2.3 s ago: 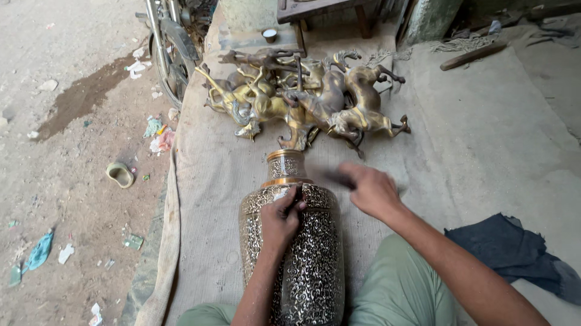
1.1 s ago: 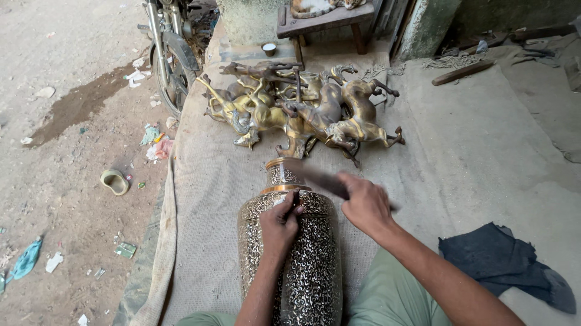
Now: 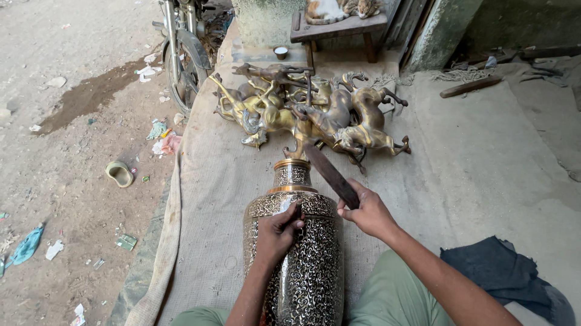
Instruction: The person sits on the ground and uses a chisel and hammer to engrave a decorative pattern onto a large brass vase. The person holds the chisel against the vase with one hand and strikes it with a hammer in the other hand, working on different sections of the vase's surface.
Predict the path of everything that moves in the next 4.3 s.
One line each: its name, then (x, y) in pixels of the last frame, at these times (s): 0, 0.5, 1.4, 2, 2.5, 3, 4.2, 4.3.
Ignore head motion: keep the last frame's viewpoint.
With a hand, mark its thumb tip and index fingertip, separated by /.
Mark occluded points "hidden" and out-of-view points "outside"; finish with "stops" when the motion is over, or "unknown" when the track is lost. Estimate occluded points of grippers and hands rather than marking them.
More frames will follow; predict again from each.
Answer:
wooden stick mallet: (340, 186) (340, 205) (346, 200) (347, 206) (352, 206) (353, 200) (340, 189) (342, 194)
left hand: (301, 220)/(304, 212) (301, 220)/(303, 211) (301, 221)/(304, 215) (301, 221)/(304, 211) (301, 220)/(305, 207) (302, 216)/(304, 199) (299, 213)/(302, 205) (299, 213)/(302, 208)
right hand: (349, 212)/(337, 191) (349, 217)/(338, 195) (354, 217)/(347, 207) (356, 221)/(350, 206) (356, 216)/(348, 202) (362, 210)/(354, 191) (348, 199)/(337, 178) (351, 199)/(337, 186)

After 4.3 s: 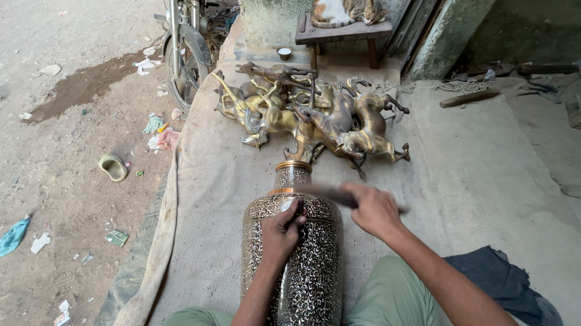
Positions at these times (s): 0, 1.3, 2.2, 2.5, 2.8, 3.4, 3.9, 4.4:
wooden stick mallet: (345, 198) (332, 199) (366, 217) (355, 233) (363, 231) (353, 245) (354, 245) (358, 247)
small metal chisel: (300, 208) (300, 210) (317, 216) (317, 217) (317, 217) (317, 217) (320, 218) (322, 219)
left hand: (301, 216)/(304, 211) (302, 216)/(304, 206) (314, 223)/(326, 209) (314, 224)/(324, 214) (314, 222)/(325, 214) (313, 221)/(321, 218) (316, 224)/(328, 216) (317, 224)/(330, 216)
right hand: (354, 204)/(341, 190) (343, 207)/(334, 190) (353, 242)/(357, 223) (354, 246)/(357, 228) (355, 248)/(358, 232) (353, 254)/(362, 232) (358, 259)/(358, 239) (353, 264)/(359, 245)

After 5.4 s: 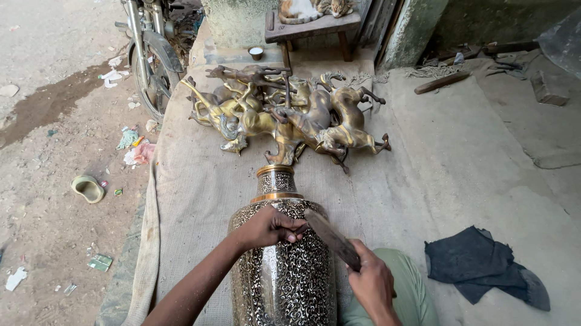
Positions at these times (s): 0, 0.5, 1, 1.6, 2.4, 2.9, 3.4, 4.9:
wooden stick mallet: (345, 250) (357, 247) (346, 248) (351, 250) (347, 252) (346, 254) (344, 245) (358, 236)

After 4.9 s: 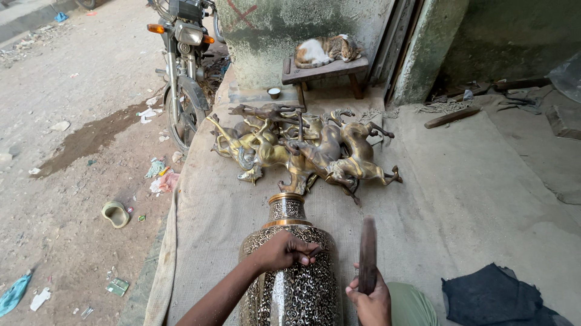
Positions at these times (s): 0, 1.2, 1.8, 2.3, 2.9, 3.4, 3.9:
wooden stick mallet: (368, 267) (368, 263) (349, 275) (348, 230) (346, 238) (346, 228) (339, 244)
small metal chisel: (313, 254) (309, 259) (301, 253) stops
left hand: (311, 260)/(318, 254) (307, 268)/(317, 254) (303, 262)/(305, 242) (303, 259)/(303, 244) (302, 257)/(303, 241) (302, 256)/(304, 242) (303, 256)/(306, 252)
right hand: (351, 292)/(358, 266) (350, 281)/(357, 256) (351, 291)/(356, 266) (353, 246)/(346, 224) (354, 250)/(344, 227) (354, 251)/(342, 232) (349, 257)/(336, 233)

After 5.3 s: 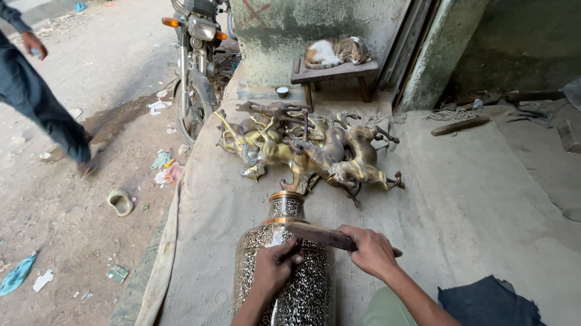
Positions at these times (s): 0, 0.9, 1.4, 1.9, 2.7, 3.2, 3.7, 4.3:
wooden stick mallet: (340, 240) (346, 209) (333, 228) (334, 218) (328, 226) (329, 219) (337, 200) (322, 217)
left hand: (300, 255)/(301, 237) (297, 254)/(295, 235) (297, 253)/(296, 236) (295, 253)/(295, 232) (294, 252)/(296, 233) (293, 254)/(297, 236) (296, 250)/(289, 232) (295, 247)/(288, 230)
right hand: (343, 247)/(340, 225) (343, 233)/(332, 217) (345, 236)/(330, 222) (342, 236)/(329, 214) (336, 237)/(326, 213) (338, 239)/(327, 220) (333, 224)/(322, 204) (336, 216)/(319, 204)

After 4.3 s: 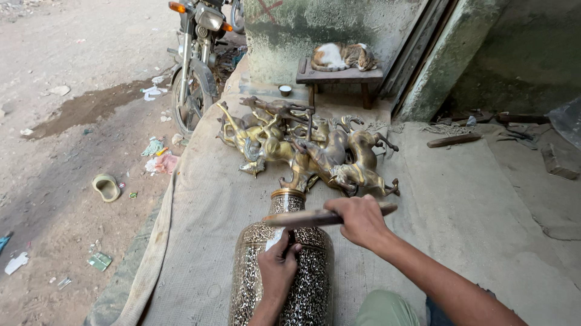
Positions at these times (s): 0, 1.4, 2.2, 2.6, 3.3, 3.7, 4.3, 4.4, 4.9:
wooden stick mallet: (329, 216) (325, 215) (333, 212) (352, 246) (339, 323) (357, 325) outside outside outside
small metal chisel: (291, 238) (293, 237) (292, 238) (223, 245) (214, 272) (235, 284) outside stops
large engraved brass vase: (283, 275) (283, 275) (283, 275) (283, 275) (283, 289) stops
left hand: (299, 244)/(292, 227) (298, 244)/(294, 230) (299, 245)/(295, 229) (236, 244)/(225, 231) (220, 262)/(215, 248) (244, 290)/(237, 269) outside/(321, 323) stops
right hand: (342, 216)/(326, 203) (335, 226)/(324, 211) (342, 225)/(331, 207) (338, 266)/(352, 263) (326, 297)/(320, 307) (341, 312)/(341, 311) outside outside outside

